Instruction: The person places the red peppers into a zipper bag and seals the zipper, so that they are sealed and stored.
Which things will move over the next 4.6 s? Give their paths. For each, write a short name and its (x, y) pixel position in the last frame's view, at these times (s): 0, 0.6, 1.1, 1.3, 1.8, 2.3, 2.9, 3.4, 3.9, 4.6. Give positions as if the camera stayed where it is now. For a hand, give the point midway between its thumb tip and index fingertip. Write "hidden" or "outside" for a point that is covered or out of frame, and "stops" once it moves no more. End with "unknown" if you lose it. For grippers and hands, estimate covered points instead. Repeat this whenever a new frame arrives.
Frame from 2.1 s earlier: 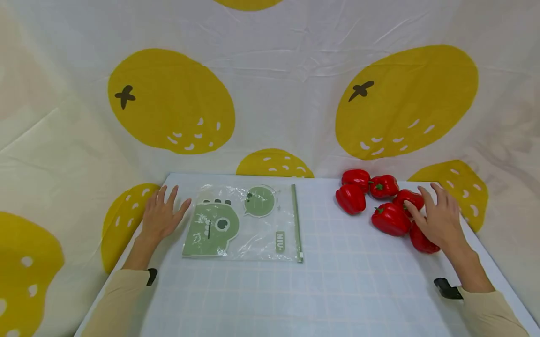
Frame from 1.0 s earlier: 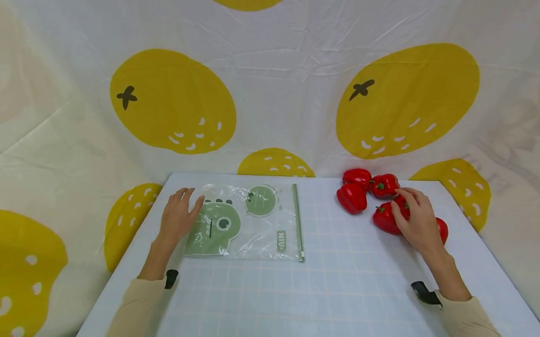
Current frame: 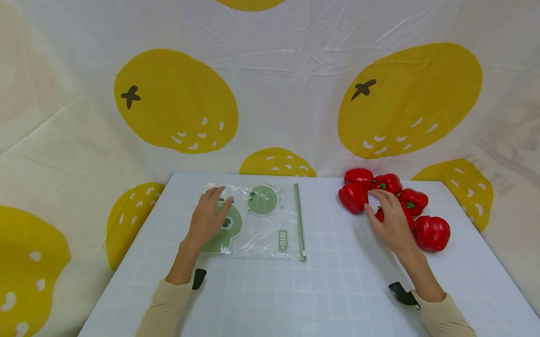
left hand: (225, 195) (249, 196) (268, 198) (273, 200) (287, 206) (296, 214) (297, 220) (295, 223) (293, 225) (291, 227)
right hand: (369, 203) (349, 205) (335, 206) (330, 207) (319, 209) (313, 215) (311, 219) (308, 225) (304, 237) (301, 245)

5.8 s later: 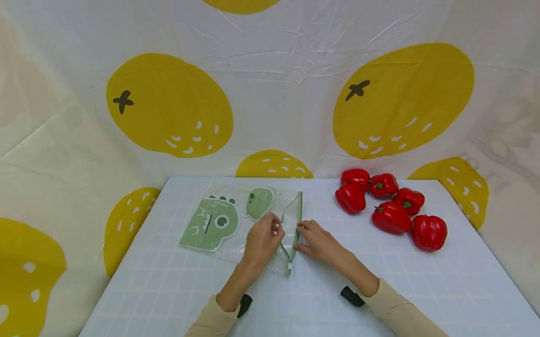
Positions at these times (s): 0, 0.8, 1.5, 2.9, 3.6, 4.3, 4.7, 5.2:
red bell pepper: (350, 198) (350, 198) (350, 198) (350, 196) (349, 198) (342, 202) (330, 206) (311, 212)
left hand: (278, 228) (270, 221) (277, 217) stops
right hand: (296, 241) (295, 237) (303, 222) (344, 194) (348, 195) (345, 197) (334, 201) (316, 205)

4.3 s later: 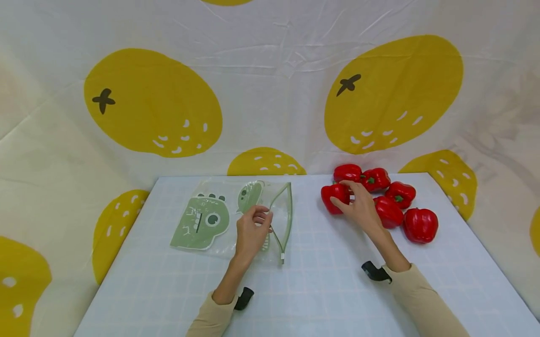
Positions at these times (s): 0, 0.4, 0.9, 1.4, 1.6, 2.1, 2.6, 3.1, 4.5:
red bell pepper: (336, 198) (324, 203) (304, 210) (291, 213) (290, 214) (286, 214) (286, 213) (282, 211) (263, 201)
left hand: (270, 215) (270, 214) (271, 215) (273, 216) (274, 218) (279, 222) (278, 229) (277, 225) (276, 224)
right hand: (338, 194) (327, 198) (310, 203) (297, 206) (294, 206) (291, 206) (292, 206) (290, 206) (274, 198)

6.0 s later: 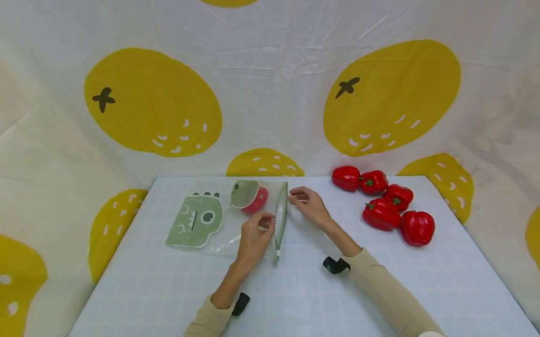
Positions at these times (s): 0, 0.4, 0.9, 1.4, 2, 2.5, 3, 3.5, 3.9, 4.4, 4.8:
red bell pepper: (346, 178) (346, 178) (346, 178) (345, 177) (344, 177) (344, 178) (340, 180) (335, 184) (327, 188) (317, 194) (308, 201)
right hand: (289, 196) (307, 188) (331, 175) (342, 171) (344, 172) (345, 175) (343, 177) (340, 182) (333, 185) (324, 192) (316, 198)

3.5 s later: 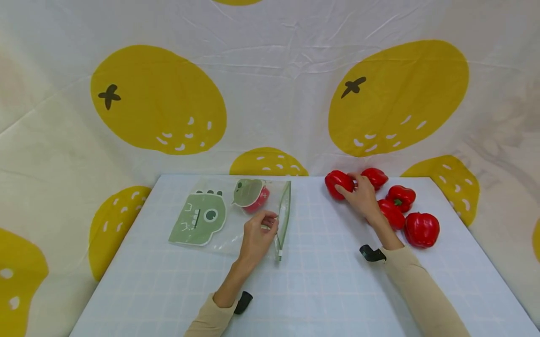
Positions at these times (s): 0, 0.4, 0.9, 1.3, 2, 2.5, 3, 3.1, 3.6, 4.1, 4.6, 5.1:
red bell pepper: (256, 197) (256, 197) (256, 197) (256, 197) (256, 197) (256, 197) (256, 197) (256, 197) (256, 197) (256, 197) (256, 197) (241, 196)
red bell pepper: (339, 184) (331, 189) (321, 194) (312, 201) (294, 204) (287, 204) (283, 202) (282, 202) (278, 202) (270, 202) (266, 201) (261, 200)
right hand: (344, 183) (338, 185) (328, 192) (320, 198) (300, 201) (293, 201) (289, 201) (288, 201) (286, 202) (281, 204) (276, 203) (271, 201)

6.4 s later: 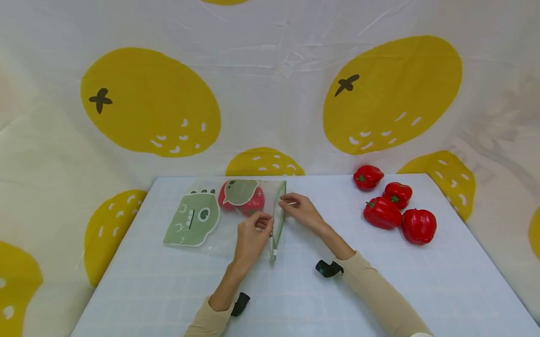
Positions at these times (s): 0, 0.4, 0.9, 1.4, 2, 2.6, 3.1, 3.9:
right hand: (280, 202) (291, 202) (306, 202) (323, 200) (349, 200) (370, 207) (376, 213) (377, 211)

